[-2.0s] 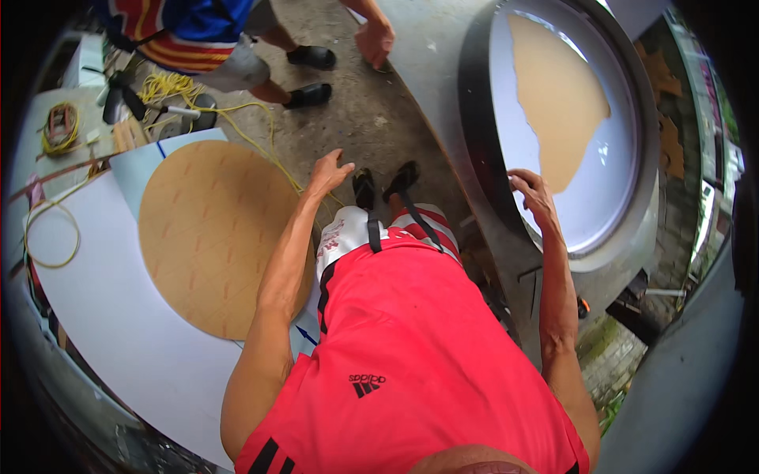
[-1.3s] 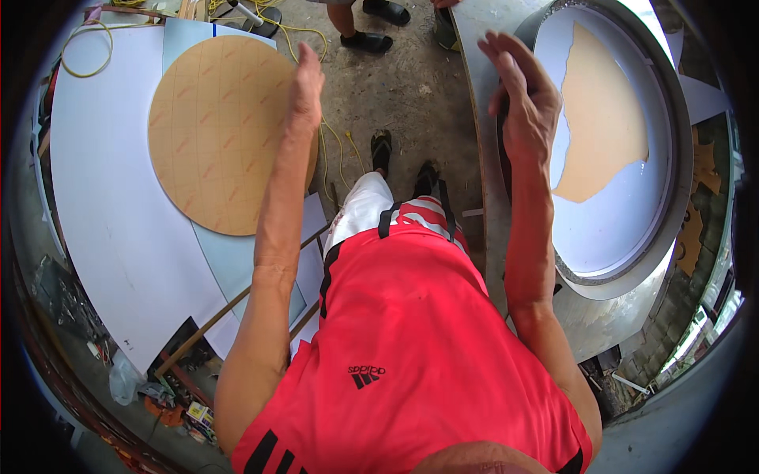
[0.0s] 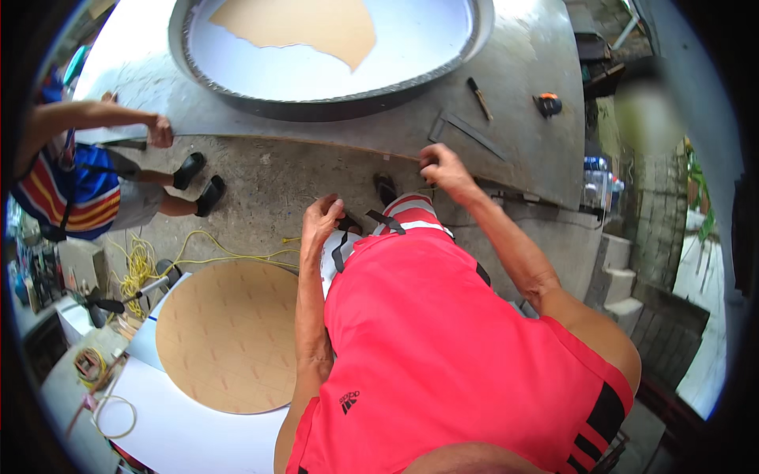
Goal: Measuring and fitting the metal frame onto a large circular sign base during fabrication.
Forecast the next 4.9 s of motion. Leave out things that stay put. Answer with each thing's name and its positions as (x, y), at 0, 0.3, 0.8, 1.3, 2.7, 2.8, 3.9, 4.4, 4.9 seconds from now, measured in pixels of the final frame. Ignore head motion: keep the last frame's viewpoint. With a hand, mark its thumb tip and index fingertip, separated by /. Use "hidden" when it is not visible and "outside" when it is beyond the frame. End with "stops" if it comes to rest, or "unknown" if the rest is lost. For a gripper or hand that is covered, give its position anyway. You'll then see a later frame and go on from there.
small dark metal angle piece: (428, 162) (525, 146) stops
left hand: (339, 201)/(334, 197) (426, 167)/(415, 152) (456, 153)/(445, 130) (485, 183)/(471, 190) (601, 272)/(596, 270) (604, 275)/(599, 273) (566, 365)/(562, 367) (565, 363)/(561, 363) (561, 376)/(558, 377)
right hand: (425, 172)/(423, 157) (519, 150)/(522, 135) (528, 158)/(532, 148) (527, 273)/(525, 267) (601, 291)/(603, 290) (604, 297)/(606, 295) (533, 470)/(529, 472) (530, 469)/(527, 471) outside

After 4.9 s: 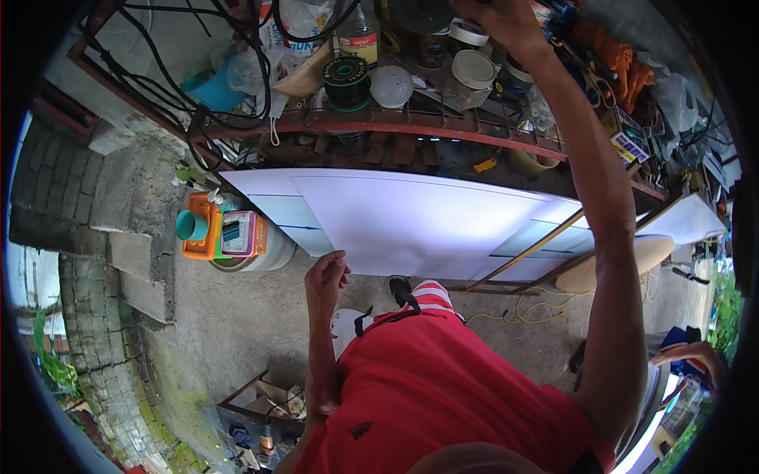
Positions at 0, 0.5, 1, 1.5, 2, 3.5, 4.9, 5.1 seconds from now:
dark grinding disc: (422, 12) (429, 237) (492, 358) (487, 422) (445, 445) outside stops
left hand: (340, 261)/(342, 254) (368, 187)/(446, 194) (495, 297)/(519, 340) (481, 399)/(478, 397) (459, 430)/(450, 427) (425, 466)/(429, 463) (566, 386)/(566, 383) (600, 376)/(599, 371)
right hand: outside/(469, 8) (471, 271)/(463, 264) (450, 359)/(483, 351) (481, 418)/(487, 419) (354, 430)/(356, 427) (265, 423)/(260, 418) (419, 424)/(417, 418) (490, 442)/(487, 436)

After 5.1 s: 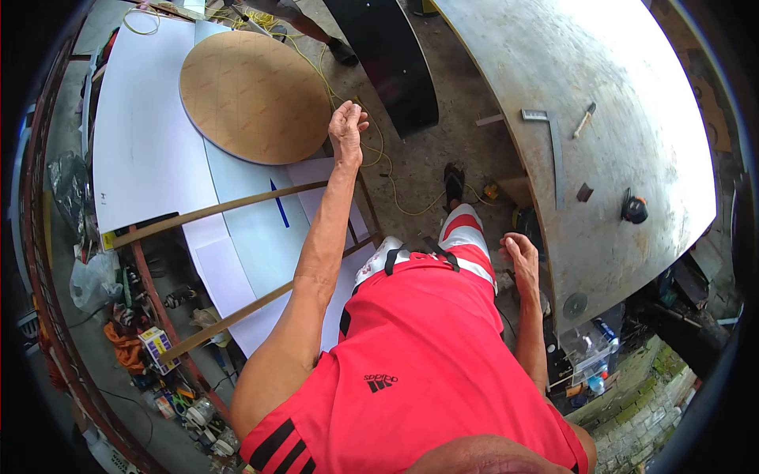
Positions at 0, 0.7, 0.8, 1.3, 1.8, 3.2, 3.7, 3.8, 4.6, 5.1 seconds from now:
large round black-rimmed sign frame: (389, 62) (352, 26) (355, 22) (383, 27) (394, 27) (374, 42) (365, 48) (371, 55) (363, 17) (388, 34)
left hand: (355, 106)/(353, 101) (338, 24)/(335, 33) (341, 25)/(328, 44) (372, 50)/(374, 53) (391, 65)/(391, 76) (383, 80)/(389, 80) (371, 87)/(373, 87) (376, 100)/(368, 105) (335, 12)/(340, 20) (375, 54)/(373, 67)
right hand: (511, 239)/(506, 237) (427, 34)/(428, 38) (413, 25)/(414, 29) (408, 22)/(416, 20) (431, 39)/(439, 43) (427, 51)/(434, 56) (463, 110)/(465, 115) (461, 117)/(463, 123) (415, 19)/(421, 20) (459, 78)/(464, 75)

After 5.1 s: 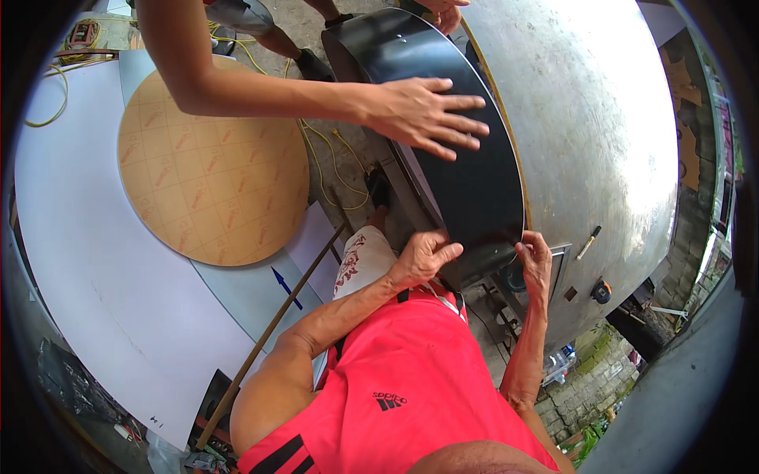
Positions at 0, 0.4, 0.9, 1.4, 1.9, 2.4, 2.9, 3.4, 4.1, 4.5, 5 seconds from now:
large round black-rimmed sign frame: (445, 154) (452, 155) (463, 165) (448, 151) (406, 132) (381, 116) (407, 93) (405, 52) (392, 34) (369, 34) (354, 49)
left hand: (460, 247)/(453, 255) (473, 286)/(482, 272) (482, 294)/(484, 287) (432, 171)/(419, 184) (385, 198)/(389, 201) (310, 99)/(326, 116) (358, 51)/(358, 39) (403, 79)/(394, 88) (390, 90)/(383, 98) (379, 92)/(372, 100) (365, 76)/(350, 99)
right hand: (517, 245)/(520, 237) (517, 271)/(519, 263) (520, 276)/(522, 270) (511, 200)/(511, 193) (492, 55)/(489, 54) (462, 189)/(459, 180) (454, 151)/(452, 140) (465, 141)/(464, 131) (475, 110)/(471, 107) (455, 94)/(451, 94) (439, 141)/(435, 131)

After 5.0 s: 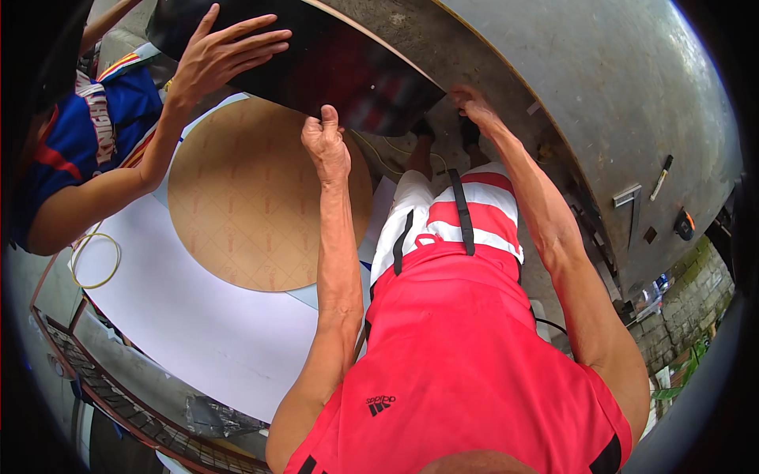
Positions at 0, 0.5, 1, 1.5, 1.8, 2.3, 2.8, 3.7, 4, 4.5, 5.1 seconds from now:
large round black-rimmed sign frame: (308, 65) (303, 36) (301, 33) (272, 22) (283, 24) (273, 17) (263, 7) outside outside outside outside
left hand: (325, 106)/(329, 132) (262, 49)/(269, 63) (221, 37)/(227, 38) (247, 46)/(240, 46) (267, 51)/(262, 59) (238, 41)/(235, 49) (230, 54)/(231, 57) (273, 12)/(277, 18) (259, 12)/(265, 13) (254, 11)/(254, 10) (275, 33)/(275, 29)
right hand: (458, 100)/(451, 88) (442, 68)/(436, 48) (435, 74)/(434, 54) (421, 55)/(421, 36) (413, 50)/(411, 32) (434, 73)/(431, 59) (456, 117)/(453, 105) (373, 44)/(362, 17) (357, 38)/(345, 10) (348, 28)/(338, 1) (365, 50)/(359, 31)

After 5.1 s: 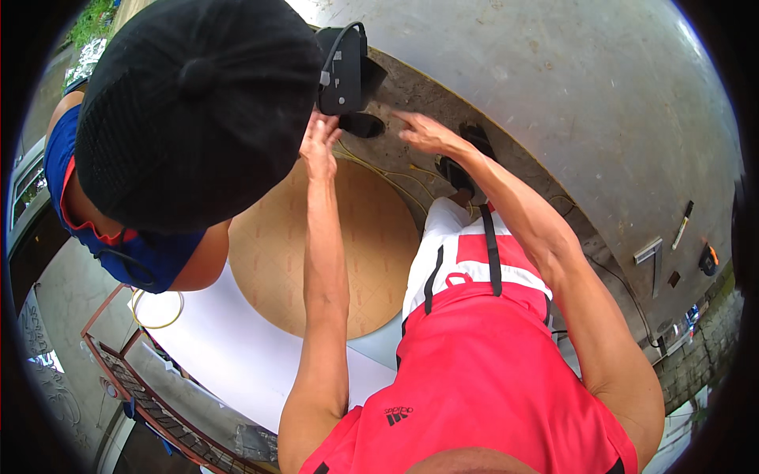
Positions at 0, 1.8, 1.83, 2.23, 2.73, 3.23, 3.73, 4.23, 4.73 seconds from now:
large round black-rimmed sign frame: (368, 77) (368, 77) (368, 77) (240, 49) (305, 38) (304, 46) (302, 38) (319, 42) (312, 40)
left hand: (320, 121)/(318, 113) (280, 133)/(285, 126) (274, 132)/(278, 125) (226, 86)/(228, 98) (260, 66)/(260, 64) (271, 73)/(269, 70) (271, 67)/(279, 89) (288, 66)/(291, 84) (271, 60)/(271, 70)
right hand: (404, 136)/(396, 114) (552, 199)/(549, 191) (552, 199)/(549, 191) (514, 171)/(515, 160) (371, 102)/(378, 73) (386, 111)/(404, 89) (395, 109)/(408, 85) (419, 107)/(429, 83) (414, 106)/(423, 84)

